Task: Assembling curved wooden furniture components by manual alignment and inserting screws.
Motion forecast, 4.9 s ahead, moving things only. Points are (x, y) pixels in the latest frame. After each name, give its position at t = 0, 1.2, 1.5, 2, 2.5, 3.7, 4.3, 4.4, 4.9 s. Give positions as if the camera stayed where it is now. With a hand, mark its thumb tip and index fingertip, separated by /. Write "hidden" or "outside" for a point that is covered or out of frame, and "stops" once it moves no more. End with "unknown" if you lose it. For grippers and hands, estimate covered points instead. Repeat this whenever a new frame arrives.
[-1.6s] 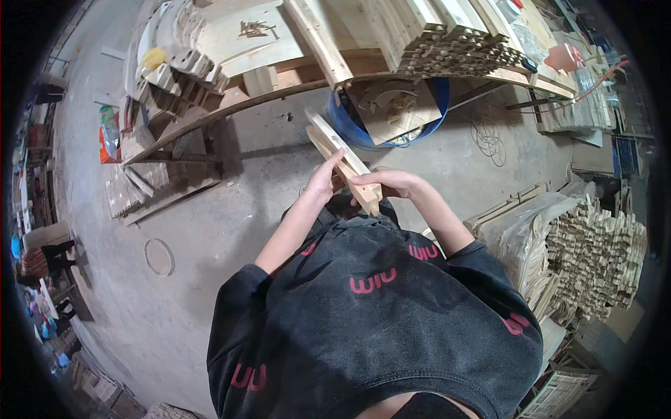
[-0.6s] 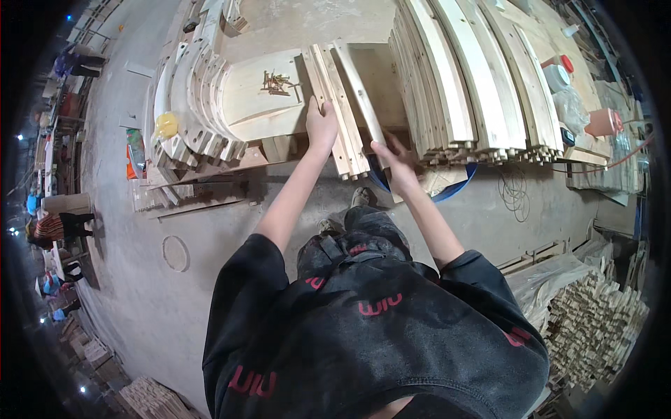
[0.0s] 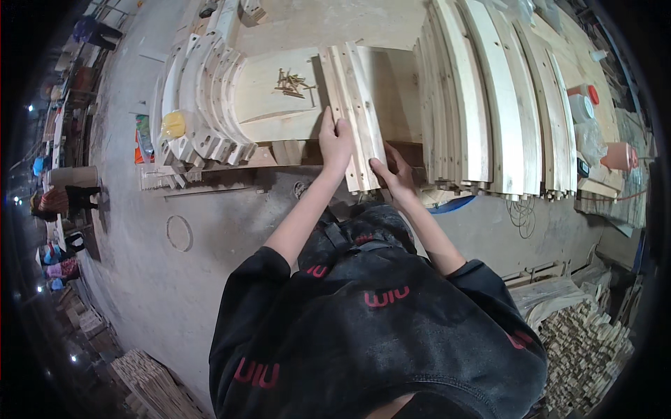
curved wooden slat with holes: (366, 111) (350, 99) (345, 95) stops
small yellow glue bag: (174, 125) (220, 93) (317, 128) (352, 140) (349, 105) (360, 66) (361, 68) (362, 70) (362, 94)
left hand: (341, 120)/(330, 107) (303, 187)/(313, 183) (309, 160)/(322, 164) (327, 187)/(329, 183) (265, 193)/(266, 194) (266, 227)/(269, 231) stops
right hand: (373, 160)/(380, 142) (234, 74)/(230, 81) (334, 102)/(312, 114) (361, 119)/(353, 125) (357, 82)/(347, 99) (348, 49)/(366, 56) (349, 51)/(366, 57) (350, 53)/(366, 58) (355, 77)/(367, 83)

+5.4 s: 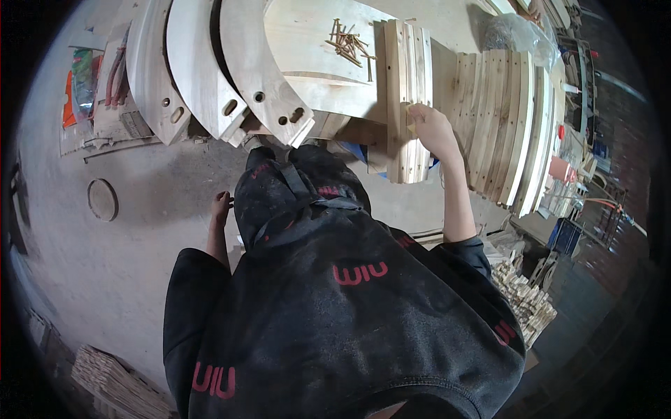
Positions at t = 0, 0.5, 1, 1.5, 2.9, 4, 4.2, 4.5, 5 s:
small yellow glue bag: (412, 126) (404, 160) (403, 183) (420, 187) (423, 50) (419, 130) (418, 145) (415, 164) (414, 176)
right hand: (415, 109)/(410, 109) (412, 154)/(408, 152) (408, 180)/(406, 180) (421, 169)/(415, 183) (415, 32)/(418, 39) (421, 116)/(421, 119) (420, 131)/(420, 134) (418, 154)/(418, 154) (417, 171)/(417, 170)

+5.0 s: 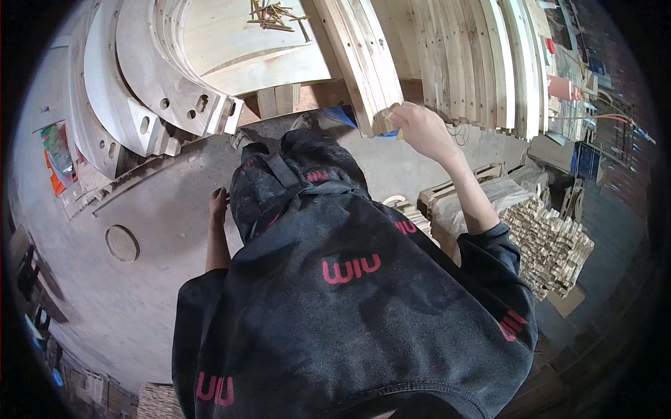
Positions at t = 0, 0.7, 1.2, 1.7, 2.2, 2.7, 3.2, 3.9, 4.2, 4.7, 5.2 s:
small yellow glue bag: (394, 125) (406, 148) (409, 49) outside outside (385, 43) (400, 104) (406, 141) (418, 131) (398, 11) outside
left hand: (223, 186)/(223, 188) (221, 182)/(221, 184) (219, 184)/(221, 186) (220, 193)/(222, 195) (221, 193)/(224, 195) (222, 190)/(224, 192) (222, 189)/(224, 190) (222, 183)/(222, 184) (221, 184)/(221, 185) (219, 186)/(220, 187) (223, 202)/(224, 200)
right hand: (395, 118)/(397, 117) (400, 132)/(405, 135) (403, 32)/(404, 40) outside outside (377, 24)/(381, 25) (395, 84)/(399, 90) (402, 124)/(406, 128) (410, 115)/(414, 125) outside/(390, 4) outside

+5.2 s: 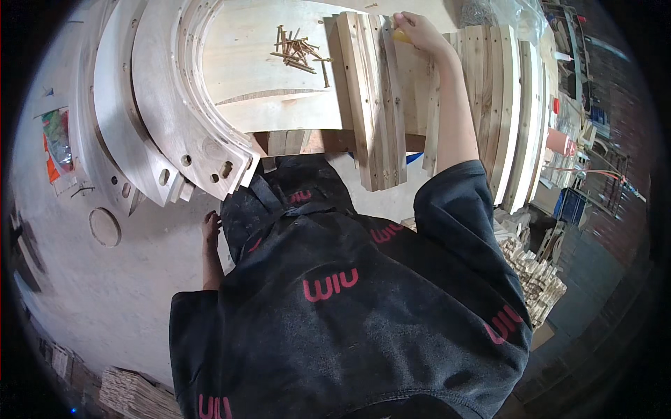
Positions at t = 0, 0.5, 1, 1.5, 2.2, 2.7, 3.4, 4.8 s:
small yellow glue bag: (401, 36) (400, 34) (401, 48) (404, 85) (408, 132) (407, 157) (405, 179) (546, 192)
left hand: (214, 211)/(215, 209) (214, 206)/(214, 204) (215, 206)/(215, 203) (214, 205)/(214, 202) (213, 200)/(213, 197) (214, 198)/(214, 195) (212, 195)/(211, 192) (200, 188)/(202, 191)
right hand: (395, 15)/(396, 26) (390, 16)/(393, 25) (393, 32)/(392, 31) (399, 69)/(397, 66) (404, 115)/(407, 122) (404, 141)/(408, 145) (403, 167)/(408, 170) (554, 191)/(554, 187)

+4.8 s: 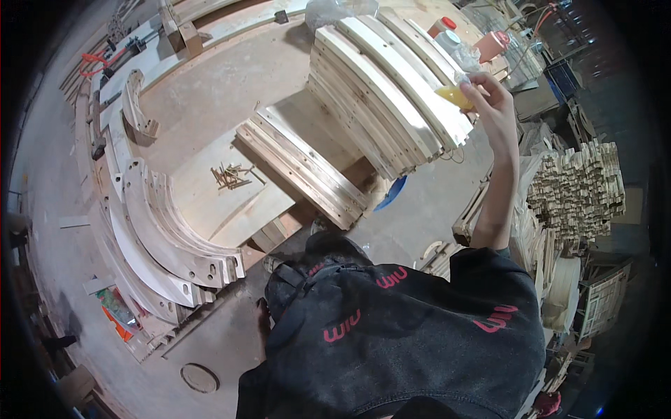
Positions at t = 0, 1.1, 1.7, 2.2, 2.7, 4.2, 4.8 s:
curved wooden slat with holes: (306, 166) (287, 165) (304, 156) (201, 87) (179, 89) stops
curved wooden slat with holes: (313, 158) (294, 155) (313, 148) (206, 80) (183, 84) stops
pair of wooden slats: (295, 176) (276, 176) (292, 166) (193, 94) (173, 96) stops
small yellow glue bag: (454, 95) (437, 77) stops
left hand: (257, 309)/(261, 311) (260, 302)/(266, 304) (268, 304)/(271, 304) (292, 316)/(297, 316) (317, 345)/(323, 343) (266, 341)/(267, 334) (294, 331)/(293, 327)
right hand: (464, 86)/(463, 82) (293, 191)/(310, 134) (295, 173)/(310, 112) (194, 96)/(215, 46) (169, 101)/(175, 63) (289, 269)/(289, 271) (258, 174)/(259, 152)

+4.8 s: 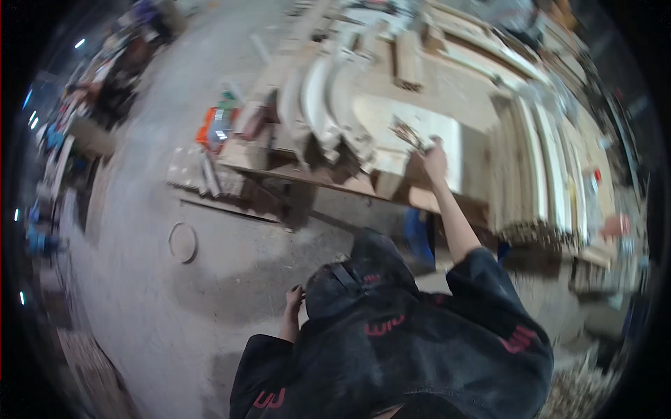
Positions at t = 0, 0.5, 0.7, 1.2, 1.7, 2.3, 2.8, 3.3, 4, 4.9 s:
left hand: (302, 286)/(303, 284) (374, 209)/(392, 224) (392, 204)/(400, 222) (402, 197)/(406, 196) (400, 211)/(405, 208) (399, 232)/(403, 232) (418, 260)/(421, 260) (423, 254)/(426, 264) (459, 267)/(467, 275) (421, 200)/(426, 206)
right hand: (421, 155)/(433, 145) (409, 194)/(406, 179) (403, 216)/(400, 206) (395, 152)/(398, 144) (398, 191)/(396, 180) (388, 218)/(387, 206) (411, 246)/(413, 234) (432, 251)/(435, 239) (464, 279)/(467, 264) (444, 216)/(448, 191)

